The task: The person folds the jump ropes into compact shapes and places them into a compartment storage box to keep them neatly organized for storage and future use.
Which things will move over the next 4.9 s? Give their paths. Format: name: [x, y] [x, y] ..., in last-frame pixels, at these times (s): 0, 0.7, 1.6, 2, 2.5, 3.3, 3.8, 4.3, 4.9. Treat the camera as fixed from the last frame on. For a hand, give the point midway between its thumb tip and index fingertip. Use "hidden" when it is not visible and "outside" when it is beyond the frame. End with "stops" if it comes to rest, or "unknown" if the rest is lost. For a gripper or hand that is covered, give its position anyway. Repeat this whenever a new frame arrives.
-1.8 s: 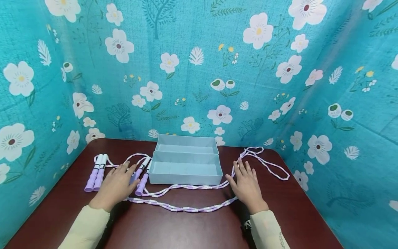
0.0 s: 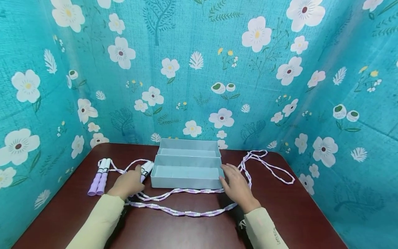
purple and white beaded jump rope: [145, 172] [154, 160] [193, 181] [189, 176] [181, 168] [135, 133] [154, 149] [181, 170] [197, 194]
left hand: [143, 176] [154, 165] [190, 185] [178, 176] [164, 167] [120, 143] [137, 152] [167, 165] [185, 176]
right hand: [224, 173] [213, 169] [202, 167] [212, 169] [209, 173] [232, 186] [223, 179] [199, 177] [197, 166]

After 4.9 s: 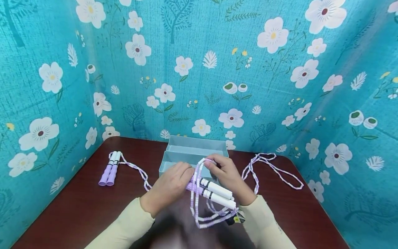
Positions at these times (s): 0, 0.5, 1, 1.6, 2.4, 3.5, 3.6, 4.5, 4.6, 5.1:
purple and white beaded jump rope: [206, 192] [204, 185] [195, 166] [188, 158] [197, 175] [202, 172] [201, 169] [190, 157] [190, 158] [196, 171]
left hand: [195, 173] [191, 168] [177, 154] [172, 149] [184, 165] [187, 161] [186, 160] [176, 155] [177, 157] [182, 165]
right hand: [208, 164] [202, 167] [199, 183] [194, 200] [207, 174] [211, 175] [209, 176] [192, 202] [195, 203] [207, 183]

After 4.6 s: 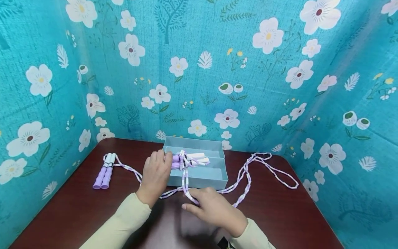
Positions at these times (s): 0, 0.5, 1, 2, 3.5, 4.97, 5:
purple and white beaded jump rope: [185, 160] [192, 173] [198, 182] [196, 174] [185, 162] [191, 175] [191, 175]
left hand: [172, 159] [177, 167] [185, 173] [179, 166] [171, 160] [180, 168] [180, 168]
right hand: [191, 206] [202, 186] [211, 171] [204, 183] [189, 193] [206, 169] [207, 169]

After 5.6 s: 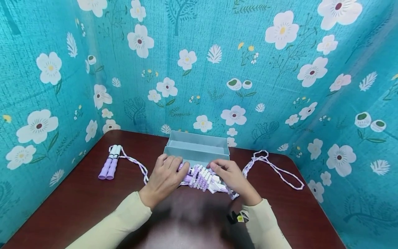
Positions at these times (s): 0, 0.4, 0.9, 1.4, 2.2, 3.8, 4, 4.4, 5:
purple and white beaded jump rope: [201, 178] [197, 167] [186, 149] [188, 153] [198, 172] [210, 167] [209, 164] [204, 162] [202, 169]
left hand: [187, 166] [180, 159] [169, 144] [171, 149] [183, 164] [194, 158] [193, 157] [190, 156] [192, 164]
right hand: [213, 167] [209, 176] [197, 184] [200, 194] [217, 173] unknown

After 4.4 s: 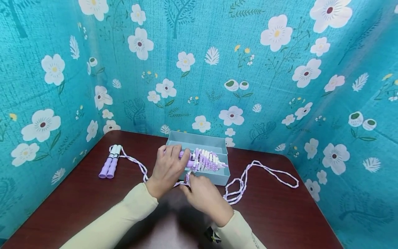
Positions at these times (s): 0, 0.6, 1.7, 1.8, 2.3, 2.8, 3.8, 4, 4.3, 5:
purple and white beaded jump rope: [201, 160] [199, 166] [203, 196] [203, 196] [205, 186] [197, 172] [184, 153] [186, 155] [194, 165] [200, 185]
left hand: [188, 154] [190, 162] [195, 176] [195, 176] [194, 168] [183, 155] [168, 147] [171, 149] [180, 156] [189, 169]
right hand: [187, 186] [197, 184] [206, 174] [206, 174] [205, 168] [200, 184] [207, 185] [209, 183] [211, 179] [205, 171]

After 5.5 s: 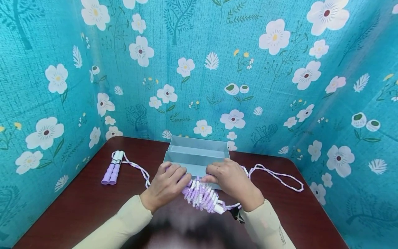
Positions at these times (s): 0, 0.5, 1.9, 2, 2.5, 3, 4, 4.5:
purple and white beaded jump rope: [201, 195] [197, 187] [187, 164] [188, 167] [192, 169] [190, 178] [193, 200] [192, 200]
left hand: [191, 176] [187, 171] [172, 162] [172, 163] [178, 166] [183, 171] [184, 187] [185, 190]
right hand: [209, 180] [206, 179] [205, 186] [207, 190] [204, 182] [201, 186] [203, 198] [199, 202]

